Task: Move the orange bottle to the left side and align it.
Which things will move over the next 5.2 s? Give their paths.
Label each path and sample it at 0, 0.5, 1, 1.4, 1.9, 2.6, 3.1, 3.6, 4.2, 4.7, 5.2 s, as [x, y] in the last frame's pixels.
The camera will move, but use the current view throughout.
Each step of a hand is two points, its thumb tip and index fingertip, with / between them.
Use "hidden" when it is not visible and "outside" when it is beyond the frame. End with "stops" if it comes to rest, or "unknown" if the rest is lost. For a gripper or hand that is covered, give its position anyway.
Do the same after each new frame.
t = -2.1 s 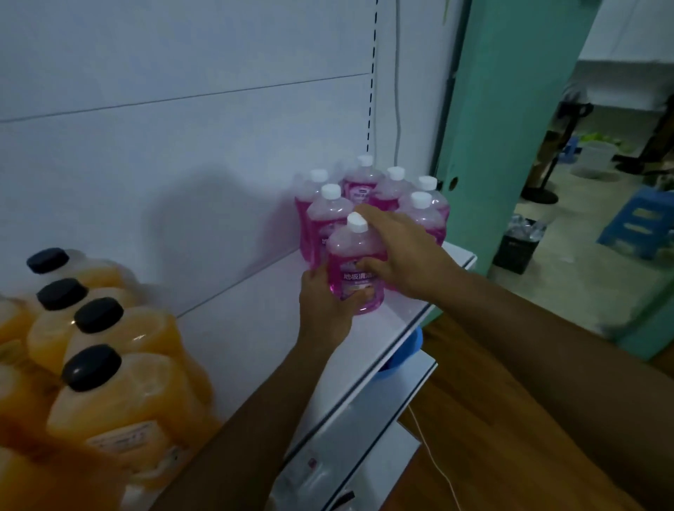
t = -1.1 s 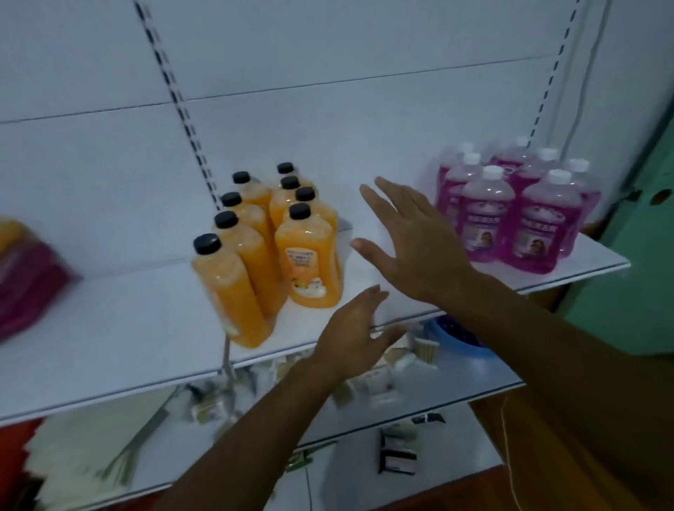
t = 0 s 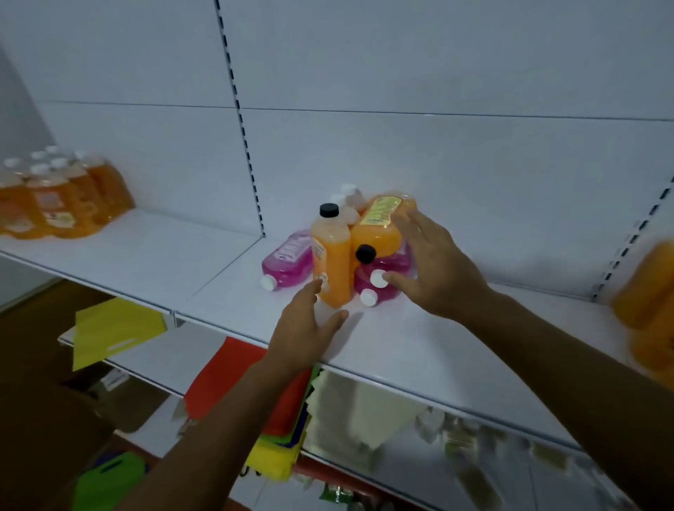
orange bottle with black cap: [380, 227] [380, 227] [383, 224] [393, 220] [419, 235] [461, 288] [582, 309] [624, 284] [608, 283] stops
pink bottle with white cap: [392, 263] [392, 263] [392, 263] [392, 263] [392, 263] [392, 263] [392, 263] [392, 263] [455, 273] [479, 280] outside
left hand: [349, 310]/[329, 284] [371, 258]/[359, 232] [370, 254]/[373, 238] [381, 256]/[387, 242] [403, 274]/[408, 258] [467, 253]/[448, 218] [607, 307]/[597, 240] [653, 290]/[637, 237] [452, 265]/[445, 262] [455, 315]/[459, 274] outside
right hand: [381, 273]/[394, 215] [401, 195]/[415, 188] [381, 200]/[410, 182] [394, 201]/[422, 180] [422, 219]/[446, 199] [479, 320]/[476, 305] [578, 342]/[594, 334] [545, 325]/[568, 304] [455, 308]/[449, 264] [460, 286]/[484, 260] outside

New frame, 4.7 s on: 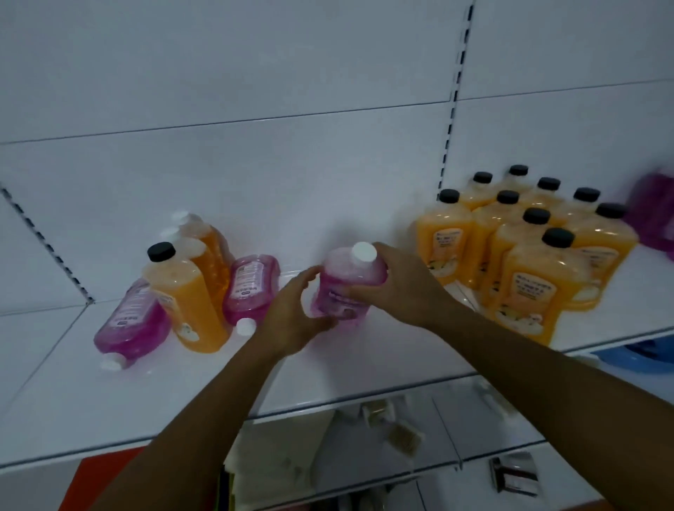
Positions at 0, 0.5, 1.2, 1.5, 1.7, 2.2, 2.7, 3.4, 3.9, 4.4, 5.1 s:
pink bottle with white cap: [349, 282] [568, 363] outside outside outside outside outside stops
pink bottle with white cap: [251, 291] [251, 291] [251, 291] [251, 291] [251, 291] [251, 291] [251, 291] [251, 291] [256, 286] [287, 295] [568, 408]
left hand: [343, 314]/[334, 274] [561, 429]/[553, 378] outside outside outside outside outside/[643, 356] [292, 355]/[263, 333] [263, 319]/[257, 312] [262, 342]/[244, 295] [563, 457]/[537, 384]
right hand: [336, 290]/[349, 255] [595, 355]/[609, 319] outside outside outside outside outside [307, 332]/[297, 279] [270, 320]/[251, 285] [281, 324]/[273, 282] [584, 406]/[563, 337]

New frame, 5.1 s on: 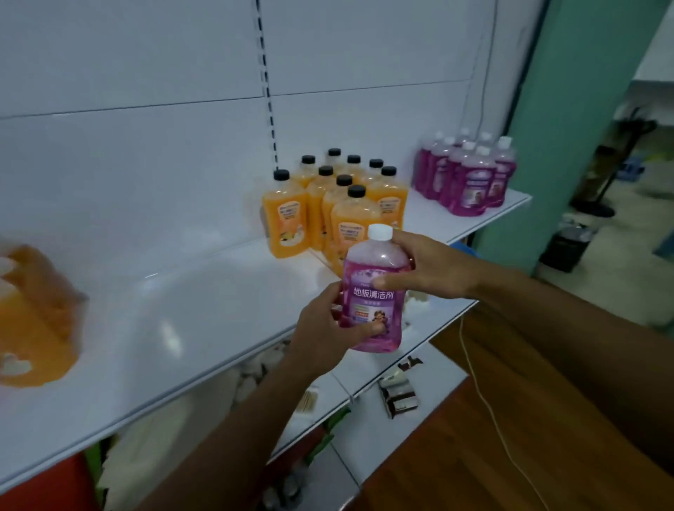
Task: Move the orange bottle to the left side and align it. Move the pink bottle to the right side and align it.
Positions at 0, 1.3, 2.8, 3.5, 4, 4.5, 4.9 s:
pink bottle with white cap: [374, 292] [424, 169] [412, 159] stops
orange bottle with black cap: [26, 337] [26, 337] [26, 337] [26, 337] [26, 337] [28, 325] [210, 269]
left hand: [381, 326]/[361, 290] [433, 184]/[412, 172] [461, 237]/[430, 232] [294, 387]/[232, 382] [64, 355]/outside [59, 348]/[15, 321] [221, 291]/[200, 270]
right hand: [372, 279]/[361, 247] [434, 161]/[431, 139] [462, 170]/[435, 143] [281, 296]/[241, 251] [0, 307]/[5, 243] outside [200, 263]/[194, 222]

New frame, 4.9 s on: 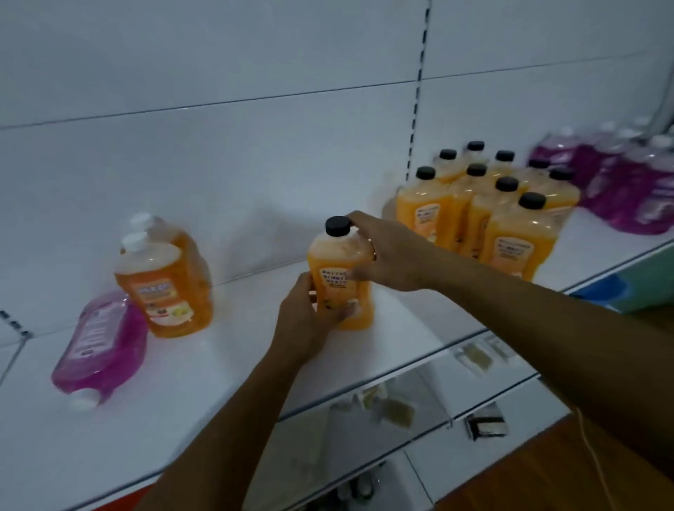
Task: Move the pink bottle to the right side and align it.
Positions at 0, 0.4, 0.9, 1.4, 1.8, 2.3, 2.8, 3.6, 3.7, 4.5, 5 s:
orange bottle with black cap: [341, 274] [438, 240] [437, 248] stops
orange bottle with white cap: [161, 287] [161, 287] [161, 287] [180, 280] [177, 285] [189, 336] outside outside outside outside outside
left hand: [356, 302]/[333, 274] [447, 264]/[426, 243] [412, 270]/[384, 248] [203, 330]/[189, 326] [185, 336]/[159, 315] [192, 375]/[155, 332] outside outside outside outside [114, 318]/[82, 281]
right hand: [344, 272]/[338, 225] [452, 234]/[432, 177] [397, 231]/[389, 169] [161, 295]/[153, 229] [144, 286]/[143, 236] [133, 350]/[125, 284] outside outside outside outside [142, 266]/[149, 204]

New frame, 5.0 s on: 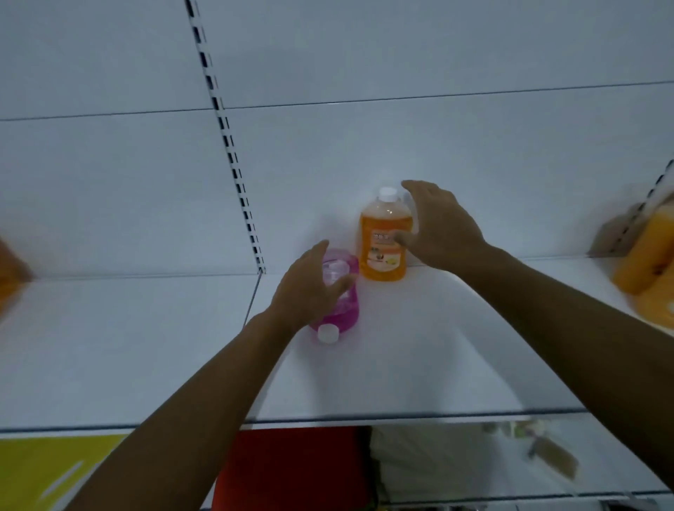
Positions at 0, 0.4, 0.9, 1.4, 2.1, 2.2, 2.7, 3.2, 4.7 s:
orange bottle with white cap: [385, 236] [385, 235] [402, 255] [486, 295] [387, 254] [325, 254] outside outside [26, 258]
left hand: [354, 274]/[327, 238] [384, 269]/[375, 238] [391, 280]/[388, 246] [477, 325]/[472, 292] [379, 282]/[377, 251] [325, 280]/[318, 246] [22, 344]/[3, 308] [29, 297]/[19, 268] [300, 293]/[301, 265]
right hand: [389, 234]/[405, 181] [380, 245]/[390, 188] [398, 250]/[405, 208] [482, 279]/[495, 234] [379, 232]/[388, 180] [322, 229]/[329, 176] outside outside [339, 283]/[342, 267]

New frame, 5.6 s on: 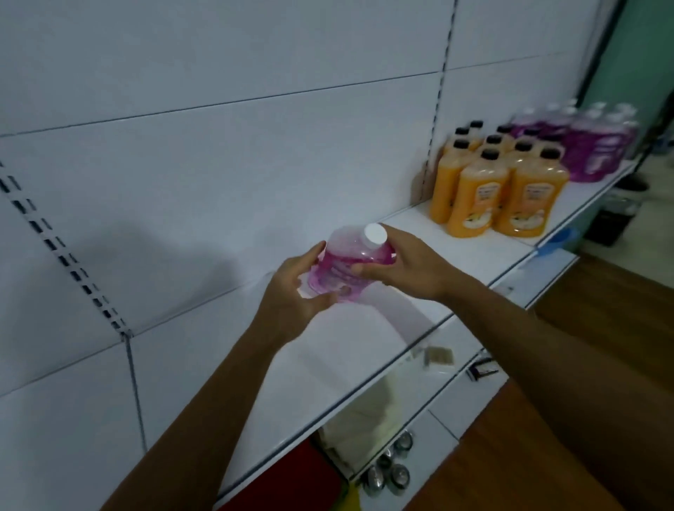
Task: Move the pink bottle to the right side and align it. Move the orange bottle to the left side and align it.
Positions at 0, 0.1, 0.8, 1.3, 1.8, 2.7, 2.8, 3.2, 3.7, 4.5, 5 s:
orange bottle with black cap: [477, 195] [477, 195] [477, 195] [477, 195] [477, 195] [477, 195] [477, 195] [477, 195] [477, 195] [474, 200] [362, 229]
pink bottle with white cap: [351, 263] [399, 256] outside [614, 151] [562, 149] [557, 147] [557, 147] [557, 147] [557, 147] [557, 147] hidden
left hand: [345, 293]/[332, 245] [392, 291]/[383, 246] outside/[661, 207] [614, 174]/[597, 152] [573, 161]/[555, 147] [576, 177]/[554, 175] [580, 181]/[562, 180] [579, 206]/[572, 205] [550, 229]/[528, 222] [489, 214]/[460, 201] [374, 247]/[349, 235]
right hand: [349, 266]/[350, 236] [401, 253]/[400, 228] outside [620, 146]/[626, 120] [569, 144]/[567, 123] [573, 144]/[572, 118] [576, 150]/[568, 129] [603, 152]/[594, 140] [580, 191]/[571, 170] [488, 191]/[489, 147] [375, 226]/[363, 180]

